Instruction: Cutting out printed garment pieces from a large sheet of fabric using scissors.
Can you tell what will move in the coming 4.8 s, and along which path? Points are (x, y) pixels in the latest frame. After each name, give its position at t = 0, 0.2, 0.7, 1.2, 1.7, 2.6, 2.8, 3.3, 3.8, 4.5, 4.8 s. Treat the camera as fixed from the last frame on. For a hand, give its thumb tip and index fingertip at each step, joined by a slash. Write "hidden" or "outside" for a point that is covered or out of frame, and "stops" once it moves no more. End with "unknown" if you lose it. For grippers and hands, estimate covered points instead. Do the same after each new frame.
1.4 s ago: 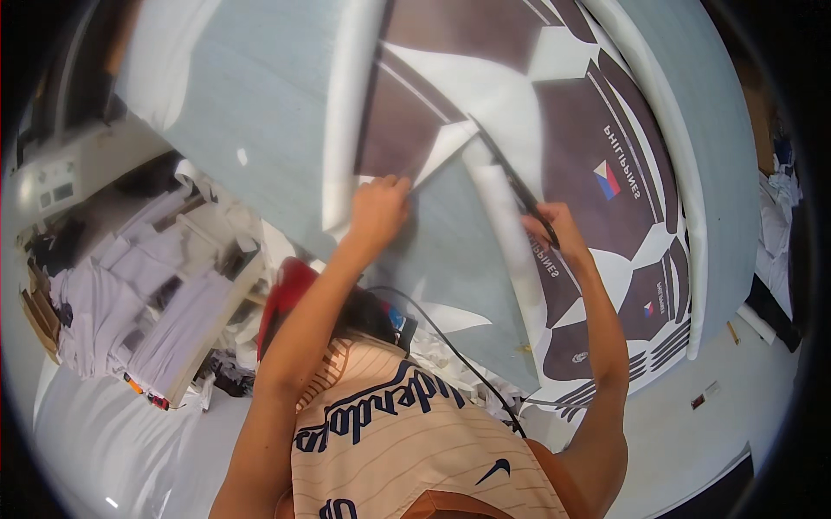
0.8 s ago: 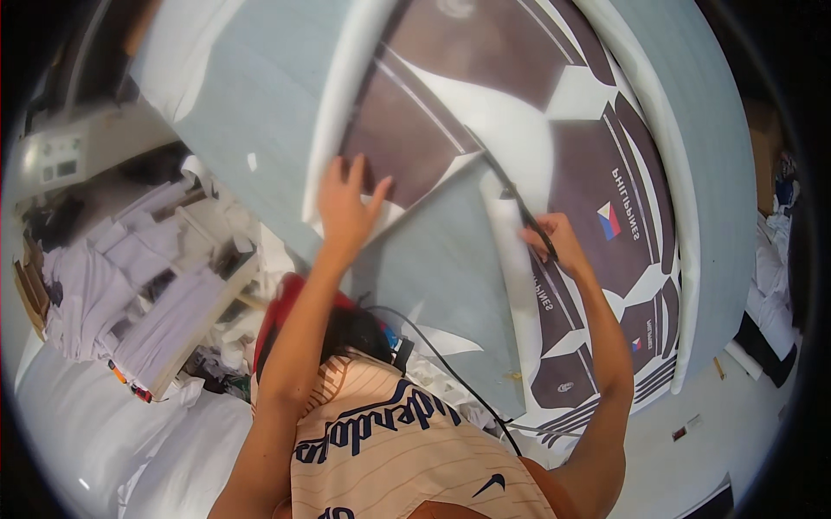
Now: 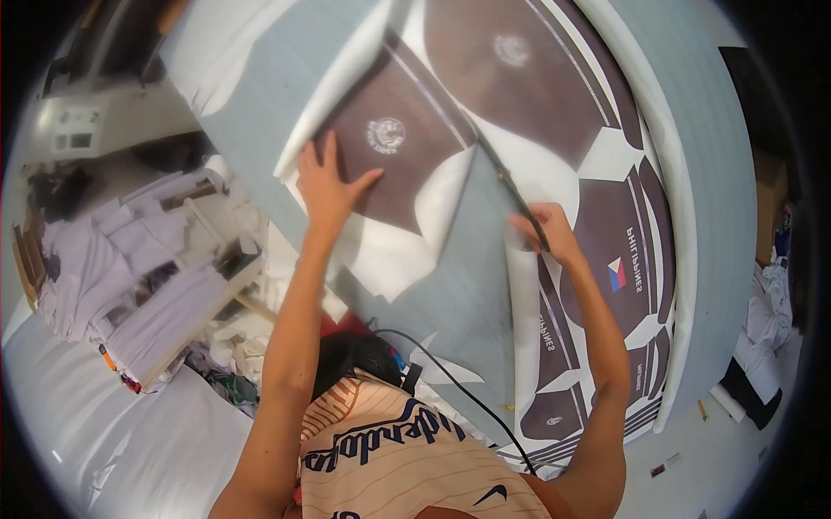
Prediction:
long black scissors: (509, 184) (501, 170) (462, 119) (393, 27) (449, 307) (410, 511) (389, 508) (372, 504) (379, 508) (425, 512) (449, 504)
brown sleeve piece with round logo: (387, 149) (383, 148) (365, 133) (338, 136) (329, 200) outside outside outside outside hidden hidden
left hand: (379, 173)/(331, 135) (371, 159)/(323, 124) (353, 142)/(303, 113) (328, 144)/(279, 127) (296, 202)/(269, 177) outside outside outside outside (485, 474)/(488, 465) (537, 450)/(548, 438)
right hand: (510, 220)/(524, 233) (498, 203)/(523, 218) (462, 148)/(492, 168) (386, 46)/(422, 65) (422, 328)/(428, 341) (404, 511)/(397, 504) (386, 506)/(377, 502) (377, 504)/(374, 501) (384, 508)/(379, 505) (415, 510)/(406, 511) (436, 506)/(429, 507)

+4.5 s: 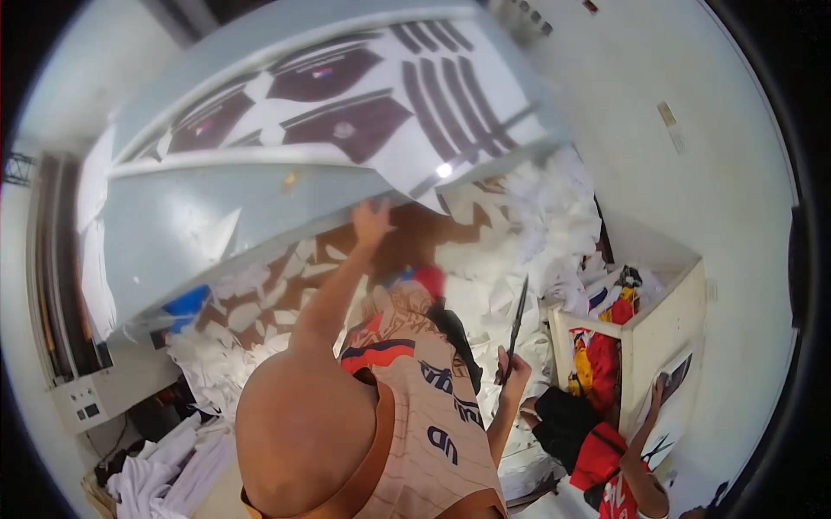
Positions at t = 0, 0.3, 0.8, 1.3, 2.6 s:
long black scissors: (515, 330) (421, 259) (319, 214) (299, 224) (215, 236)
large printed garment sheet: (344, 104) (344, 104) (344, 104) (265, 128) (256, 149)
left hand: (388, 203)/(373, 200) (307, 140)/(295, 134) (238, 194)/(228, 195) (232, 149)/(226, 158) (196, 241)/(188, 237)
right hand: (501, 349)/(503, 368) (414, 285)/(427, 301) (316, 233)/(328, 243) (298, 247)/(307, 252) (216, 243)/(225, 247)

